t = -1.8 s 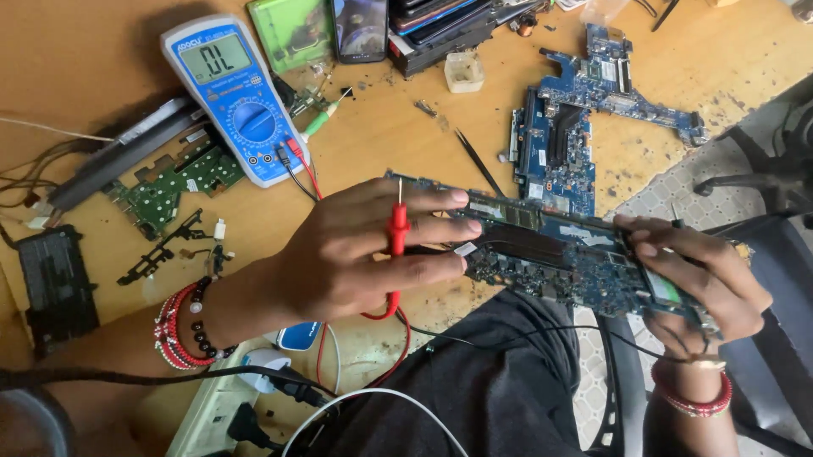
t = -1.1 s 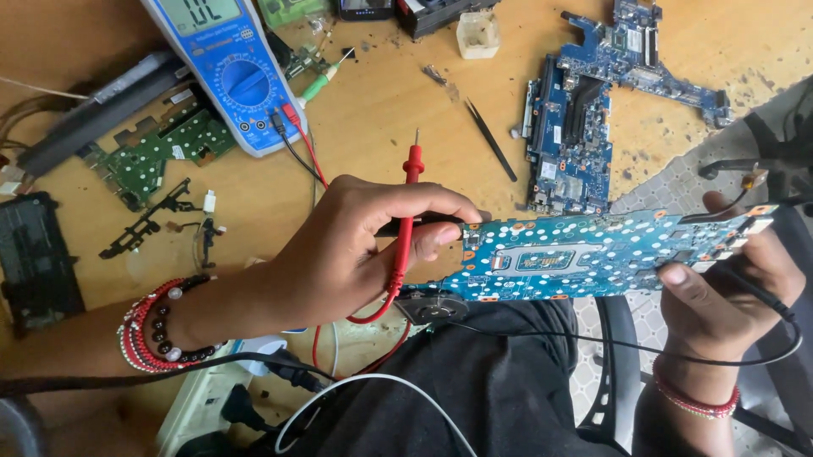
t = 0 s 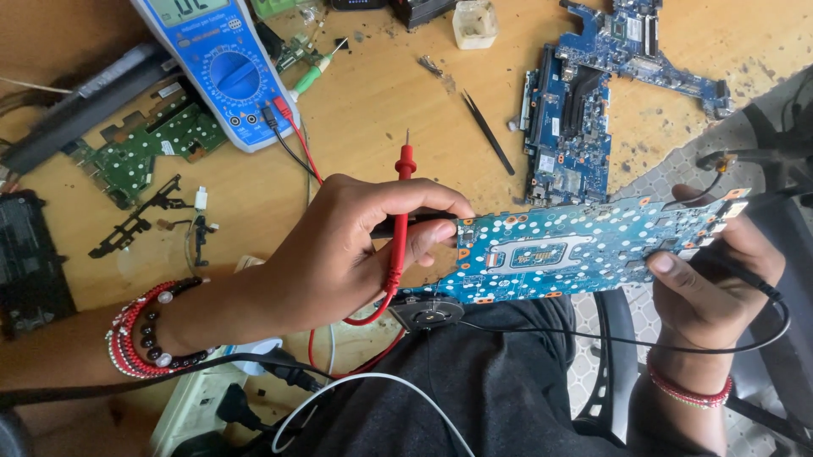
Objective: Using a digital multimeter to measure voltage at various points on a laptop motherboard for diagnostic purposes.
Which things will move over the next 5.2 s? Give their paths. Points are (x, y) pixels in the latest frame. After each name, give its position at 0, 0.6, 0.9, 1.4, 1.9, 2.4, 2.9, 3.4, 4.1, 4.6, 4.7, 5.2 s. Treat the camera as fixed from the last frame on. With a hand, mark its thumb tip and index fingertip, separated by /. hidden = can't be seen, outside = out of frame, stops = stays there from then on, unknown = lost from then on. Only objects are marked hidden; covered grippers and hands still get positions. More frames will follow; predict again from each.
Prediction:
blue laptop motherboard with heat pipe and fan: (568, 246) (568, 244) (567, 242) (564, 241) (561, 239) (555, 240) (553, 260) (530, 246) (535, 255) stops
red multimeter probe: (401, 211) (403, 211) (403, 209) (403, 208) (404, 207) (396, 196) (385, 188) (382, 374) (390, 397) stops
black multimeter probe: (736, 267) (733, 264) (729, 261) (726, 260) (721, 257) (722, 272) (713, 329) (738, 287) (732, 297) stops
left hand: (450, 235)/(469, 217) (447, 231)/(470, 215) (447, 231)/(470, 215) (449, 228)/(470, 210) (447, 226)/(467, 208) (461, 242)/(458, 203) (467, 244)/(418, 216) (432, 320)/(399, 328) (429, 392)/(398, 313) (432, 397)/(401, 312) (431, 398)/(402, 318) (431, 395)/(398, 319)
right hand: (656, 255)/(688, 195) (651, 249)/(677, 192) (649, 248)/(678, 191) (643, 246)/(669, 189) (638, 242)/(667, 194) (636, 249)/(668, 218) (637, 287)/(671, 283) (669, 267)/(669, 303) (643, 287)/(636, 293) (644, 283)/(637, 290) (644, 303)/(633, 292) (651, 288)/(635, 288)

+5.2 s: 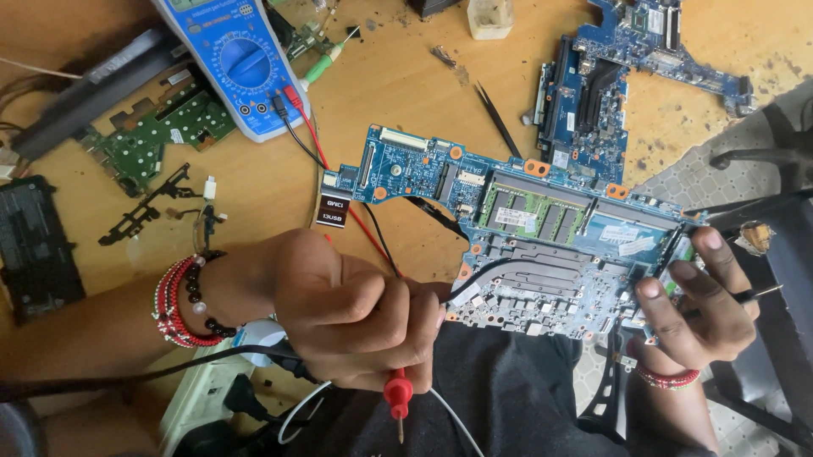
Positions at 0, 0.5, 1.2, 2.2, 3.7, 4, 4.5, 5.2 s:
blue laptop motherboard with heat pipe and fan: (542, 246) (542, 245) (543, 246) (514, 216) (551, 134) (551, 143) (547, 101) (550, 125)
red multimeter probe: (399, 385) (400, 384) (400, 384) (397, 348) (364, 120) (373, 136) (332, 52) (348, 114)
black multimeter probe: (744, 296) (745, 294) (746, 296) (740, 231) (597, 230) (593, 232) (592, 215) (589, 234)
left hand: (435, 388)/(403, 311) (436, 389)/(403, 317) (434, 390)/(404, 317) (434, 338)/(391, 304) (386, 121)/(426, 68) (431, 144)/(427, 119) (418, 83)/(407, 78) (423, 126)/(401, 114)
right hand: (662, 286)/(646, 285) (659, 276)/(646, 285) (662, 283)/(646, 286) (678, 225)/(673, 222) (577, 204)/(613, 158) (576, 214)/(616, 174) (573, 189)/(616, 141) (575, 212)/(617, 168)

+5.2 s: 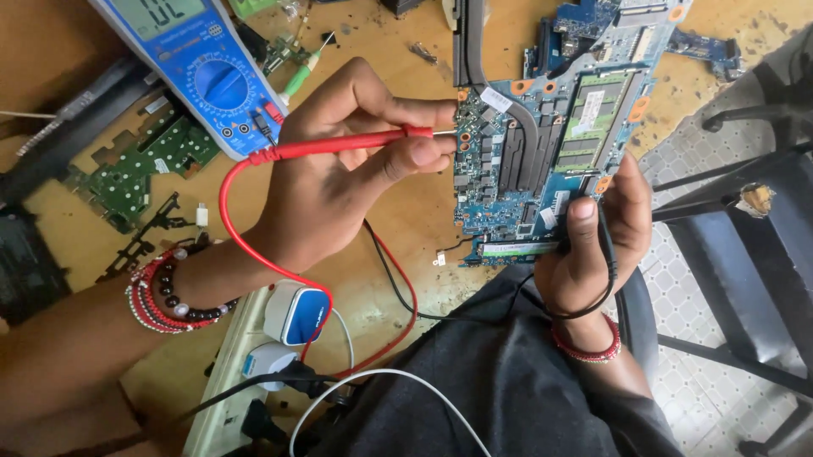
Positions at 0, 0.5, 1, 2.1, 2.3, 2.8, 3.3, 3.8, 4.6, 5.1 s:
blue laptop motherboard with heat pipe and fan: (555, 127) (534, 138) (529, 141) (523, 146) (521, 147) (518, 151) (520, 158) stops
red multimeter probe: (349, 142) (348, 157) (351, 163) (352, 171) (351, 173) (342, 182) (347, 199) (349, 205) stops
black multimeter probe: (602, 228) (588, 233) (587, 231) (580, 236) (580, 236) (578, 235) (581, 239) (582, 241) (581, 239) (576, 246)
left hand: (428, 147)/(403, 136) (427, 154)/(408, 132) (424, 155)/(412, 137) (418, 152)/(407, 142) (419, 156)/(407, 146) (414, 162)/(407, 156) (418, 176)/(416, 164) (419, 189)/(413, 169) (414, 184)/(412, 163) (410, 183)/(406, 165)
right hand: (585, 208)/(624, 158) (566, 214)/(603, 164) (567, 213)/(601, 162) (561, 221)/(593, 169) (558, 218)/(588, 167) (557, 219)/(583, 169) (560, 223)/(588, 175) (562, 224)/(589, 176) (559, 224)/(587, 176) (554, 232)/(584, 178)

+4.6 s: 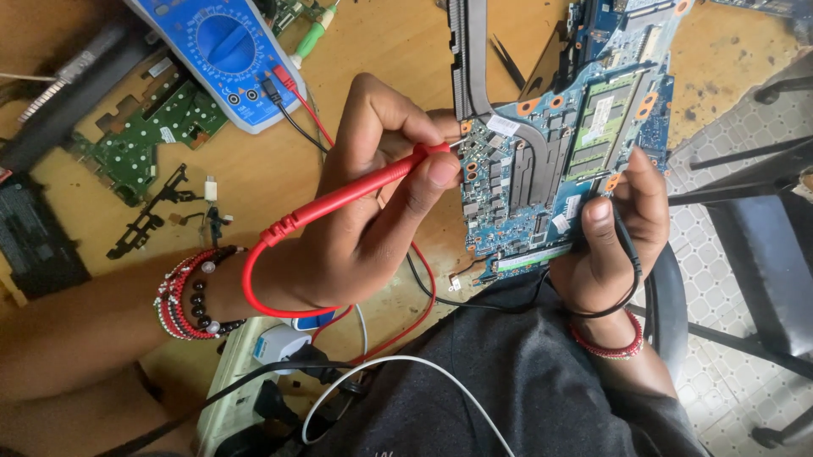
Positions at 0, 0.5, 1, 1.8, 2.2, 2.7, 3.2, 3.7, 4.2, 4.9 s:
blue laptop motherboard with heat pipe and fan: (567, 137) (559, 138) (551, 151) (554, 161) (556, 160) (555, 160) (554, 158) (545, 167) (564, 175) (563, 174)
red multimeter probe: (358, 189) (357, 190) (364, 186) (378, 195) (381, 196) (386, 199) (387, 195) (383, 188) (378, 185) (376, 189)
black multimeter probe: (621, 228) (616, 236) (685, 201) (565, 240) (562, 235) (568, 234) (562, 235) (536, 247) (568, 248) (568, 251)
left hand: (439, 168)/(437, 141) (434, 166)/(429, 143) (439, 168)/(435, 148) (450, 182)/(445, 163) (453, 184)/(448, 166) (457, 187)/(449, 170) (457, 185)/(449, 169) (458, 178)/(445, 169) (459, 183)/(450, 167) (459, 186)/(451, 169)
right hand: (598, 211)/(635, 156) (592, 219)/(632, 158) (719, 211)/(688, 179) (523, 223)/(537, 217) (522, 220)/(529, 214) (520, 216)/(531, 213) (523, 215)/(527, 215) (511, 228)/(523, 226) (533, 237)/(557, 232) (539, 247)/(553, 232)

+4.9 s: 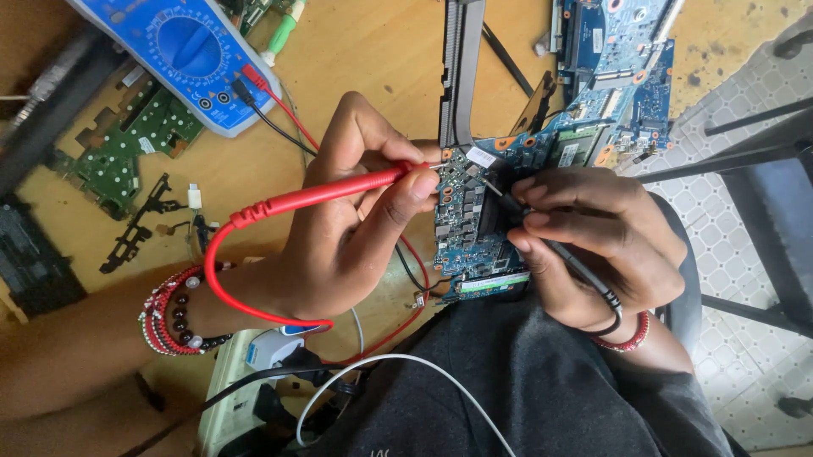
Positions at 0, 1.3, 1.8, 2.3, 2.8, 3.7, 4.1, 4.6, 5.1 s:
black multimeter probe: (549, 241) (546, 234) (546, 232) (545, 233) (539, 236) (532, 243) (534, 242) (532, 240) (548, 244)
left hand: (420, 181)/(415, 162) (423, 183)/(416, 166) (422, 181)/(415, 165) (421, 181)/(413, 166) (423, 179)/(414, 167) (425, 180)/(411, 170) (425, 179)/(409, 171) (423, 175)/(411, 168) (424, 176)/(401, 173)
right hand: (517, 239)/(532, 222) (512, 227)/(521, 215) (514, 224)/(521, 212) (510, 224)/(519, 212) (511, 226)/(512, 215) (497, 232)/(510, 220) (493, 228)/(505, 217) (494, 230)/(508, 217) (525, 245)/(536, 224)

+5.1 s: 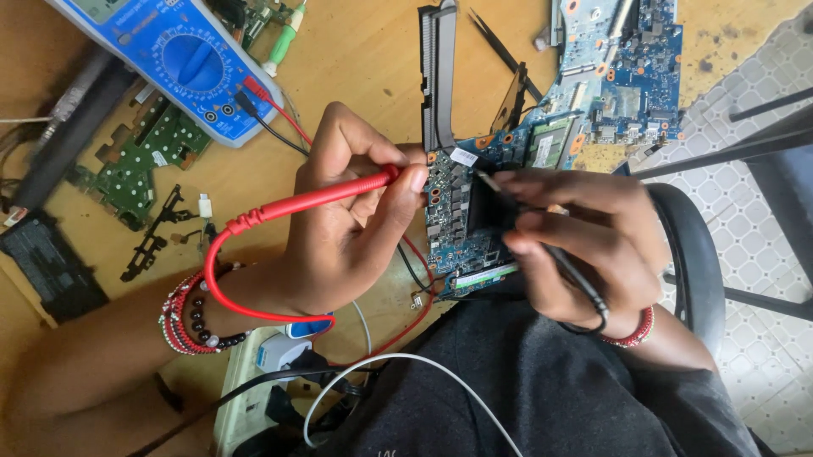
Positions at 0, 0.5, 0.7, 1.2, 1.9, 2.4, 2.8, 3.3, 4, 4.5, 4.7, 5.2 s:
blue laptop motherboard with heat pipe and fan: (514, 161) (523, 174) (519, 173) (528, 169) (523, 172) (521, 172) (519, 172) (512, 173) (506, 160) (497, 155) stops
red multimeter probe: (320, 196) (314, 189) (325, 173) (328, 171) (326, 167) (325, 166) (324, 166) (319, 169) stops
black multimeter probe: (541, 241) (634, 198) (631, 212) (633, 214) (628, 217) (627, 217) (625, 217) (621, 214) (526, 243) (498, 239) stops
left hand: (414, 176)/(390, 175) (412, 177)/(392, 160) (418, 168)/(396, 150) (424, 166)/(397, 144) (424, 164)/(395, 140) (420, 162)/(390, 140) (420, 164)/(392, 141) (416, 159)/(380, 148) (416, 157)/(381, 154) (416, 157)/(374, 157) stops
right hand: (518, 243)/(529, 221) (592, 155)/(629, 76) (566, 165)/(584, 143) (582, 162)/(590, 150) (573, 163)/(584, 152) (571, 164)/(585, 153) (571, 164)/(581, 153) (570, 168)/(578, 134) (473, 225)/(494, 211) (448, 211)/(462, 205) (456, 210)/(470, 203) (453, 212)/(462, 205)

